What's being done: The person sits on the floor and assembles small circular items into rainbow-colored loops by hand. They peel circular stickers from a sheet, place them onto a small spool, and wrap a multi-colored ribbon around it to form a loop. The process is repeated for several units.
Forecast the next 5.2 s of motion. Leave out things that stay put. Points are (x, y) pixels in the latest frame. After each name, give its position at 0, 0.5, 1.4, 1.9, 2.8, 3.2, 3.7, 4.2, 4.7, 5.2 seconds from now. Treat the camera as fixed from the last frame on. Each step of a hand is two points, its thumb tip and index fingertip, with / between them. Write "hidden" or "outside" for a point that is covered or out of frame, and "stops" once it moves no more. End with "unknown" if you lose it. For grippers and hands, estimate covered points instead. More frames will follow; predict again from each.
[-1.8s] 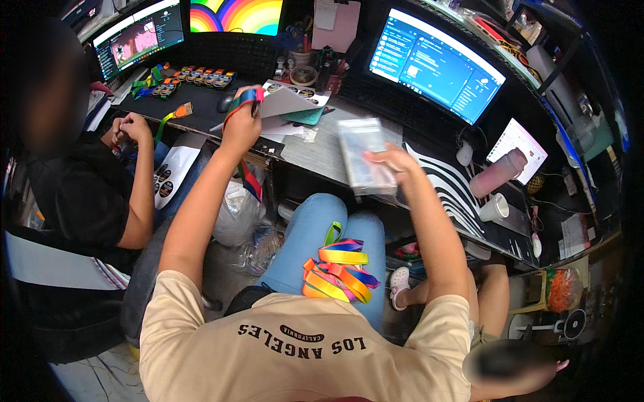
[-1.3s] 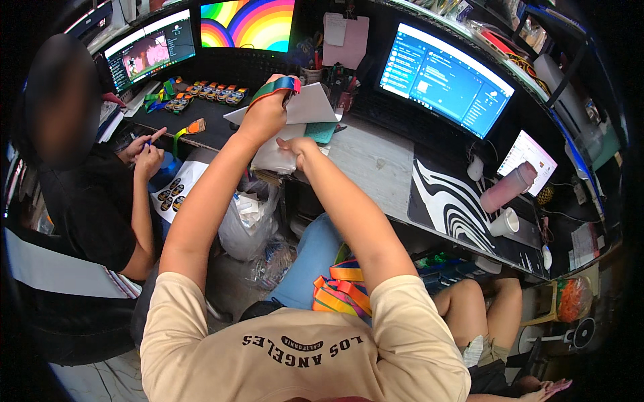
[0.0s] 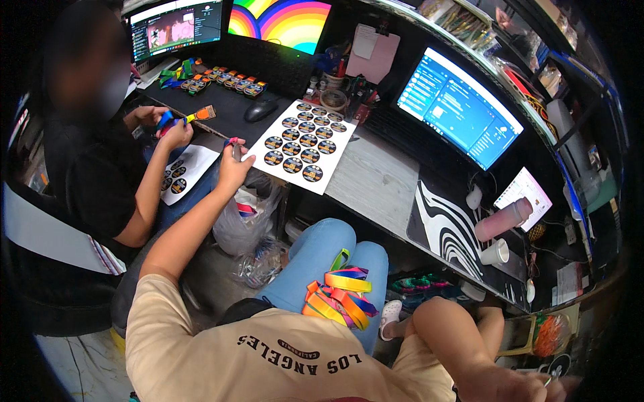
white sheet of round stickers: (304, 145) (304, 145) (308, 149) (318, 150) (386, 216) (391, 217) stops
round medal with rainbow ribbon: (236, 150) (245, 157) (252, 157) (263, 178) (338, 280) (349, 272) stops
left hand: (253, 158)/(242, 143) (262, 167)/(252, 149) (272, 167)/(260, 150) (283, 192)/(276, 166) (349, 294)/(351, 280) (394, 264)/(393, 253) (389, 265)/(394, 250) stops

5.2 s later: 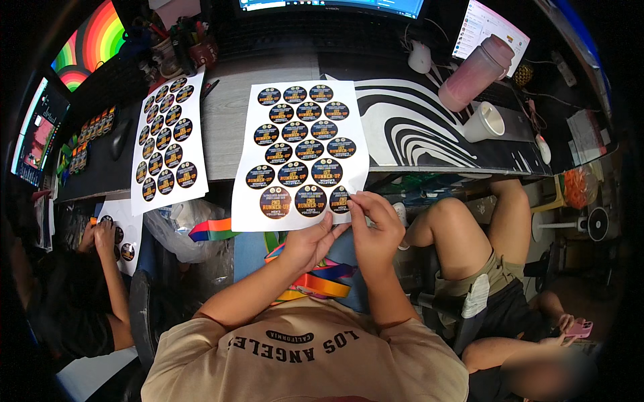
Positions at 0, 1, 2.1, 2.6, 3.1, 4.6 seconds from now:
white sheet of round stickers: (301, 154) (221, 167) (164, 147) stops
round medal with rainbow ribbon: (279, 248) hidden (224, 247) (241, 259) (252, 262) (285, 251)
left hand: (329, 213)/(333, 190) (237, 222)/(241, 187) (226, 246)/(245, 237) (251, 270)/(264, 250) (267, 277)/(278, 256) (249, 212)/(306, 213)
right hand: (355, 204)/(357, 196) (450, 231)/(450, 229) (499, 309)/(532, 219) unknown

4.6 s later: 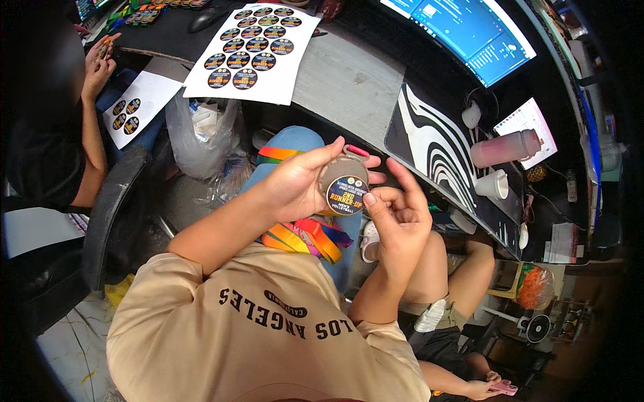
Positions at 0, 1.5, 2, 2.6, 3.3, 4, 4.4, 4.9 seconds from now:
round medal with rainbow ribbon: (343, 181) (346, 195) (346, 196) (346, 196) (338, 184) (344, 192) (332, 225) (319, 262)
left hand: (337, 134)/(375, 161) (342, 148)/(378, 173) (343, 151)/(377, 173) (344, 152)/(377, 174) (326, 136)/(371, 158) (331, 143)/(376, 165) (336, 168)/(370, 218) (349, 242)/(366, 233)
right hand: (368, 196)/(387, 168) (368, 199)/(393, 176) (369, 197)/(392, 177) (367, 197)/(390, 179) (330, 220)/(355, 189) (318, 227)/(341, 183) (411, 209)/(330, 190) (454, 123)/(435, 133)

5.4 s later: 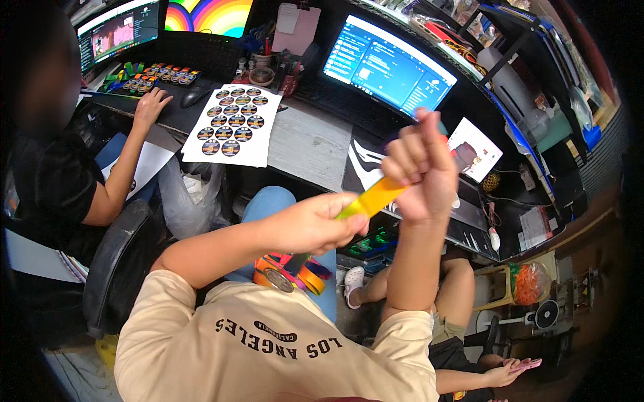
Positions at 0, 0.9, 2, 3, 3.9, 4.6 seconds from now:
round medal with rainbow ribbon: (281, 278) (360, 205) (364, 242) (353, 229) (344, 242) (337, 227)
left hand: (362, 221)/(359, 233) (377, 203)/(377, 222) (363, 244)/(339, 262) (335, 219)/(324, 236) (342, 233)/(322, 256) (329, 219)/(318, 240)
right hand: (440, 115)/(423, 112) (474, 159)/(459, 134) (380, 244)/(380, 237) (398, 243)/(393, 232) (372, 251)/(378, 244) (378, 232)/(376, 220)

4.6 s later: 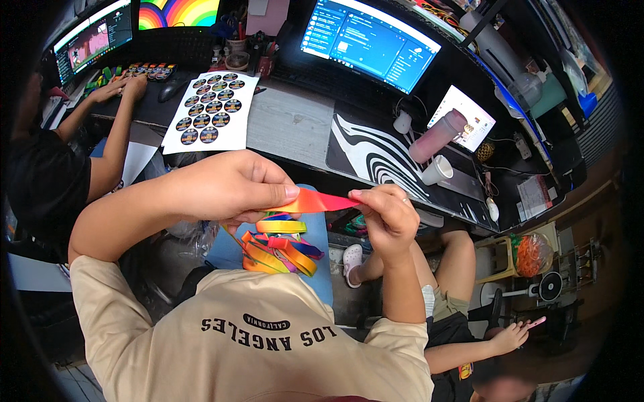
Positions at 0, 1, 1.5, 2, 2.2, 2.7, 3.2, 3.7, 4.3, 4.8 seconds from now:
round medal with rainbow ribbon: (313, 202) (316, 204) (314, 200) (323, 195) (291, 202) (318, 185) (300, 198) (308, 192) (365, 166) (305, 209)
left hand: (299, 193)/(292, 217) (296, 199)/(288, 221) (296, 196)/(289, 219) (317, 198)/(312, 221) (335, 176)/(338, 196) (338, 177)/(352, 140) (341, 162)/(348, 136) (320, 143)/(334, 110) (305, 177)/(328, 198) (318, 206)/(330, 182)
right hand: (362, 206)/(357, 193) (370, 201)/(369, 198) (366, 203)/(365, 200) (386, 178)/(385, 188) (349, 185)/(347, 179) (310, 213)/(311, 204) (290, 234)/(290, 221) (305, 221)/(314, 218) (355, 202)/(357, 199) (352, 189)/(346, 174)

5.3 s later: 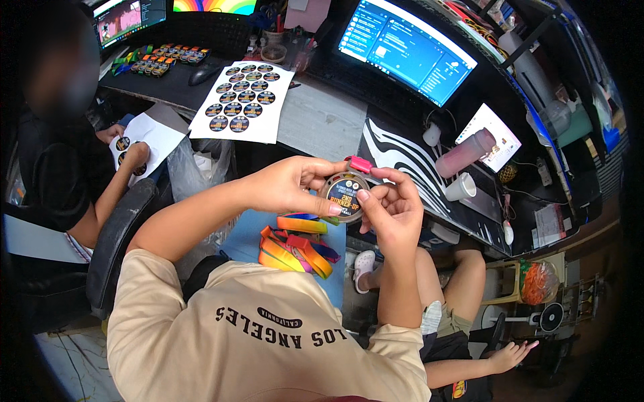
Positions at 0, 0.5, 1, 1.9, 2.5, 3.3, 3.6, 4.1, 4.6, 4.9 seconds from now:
round medal with rainbow ribbon: (346, 196) (334, 162) (320, 99) (320, 96) (320, 99) (321, 93) stops
round medal with rainbow ribbon: hidden hidden hidden hidden hidden (304, 225) (314, 214) (331, 204) (310, 214) (255, 202)
left hand: (339, 212)/(354, 173) (327, 169)/(331, 153) (329, 130)/(323, 113) (329, 124)/(321, 109) (329, 127)/(321, 112) (300, 199)/(303, 172) (291, 217)/(290, 203) (317, 226)/(329, 209) (299, 224)/(313, 232) (248, 198)/(266, 195)
right hand: (360, 194)/(373, 169) (344, 160)/(356, 151) (325, 99)/(331, 96) (326, 98)/(330, 97) (328, 100)/(330, 100) (322, 231)/(321, 221) (331, 216)/(330, 213) (375, 166)/(371, 164) (367, 155)/(360, 161) (309, 135)/(309, 129)

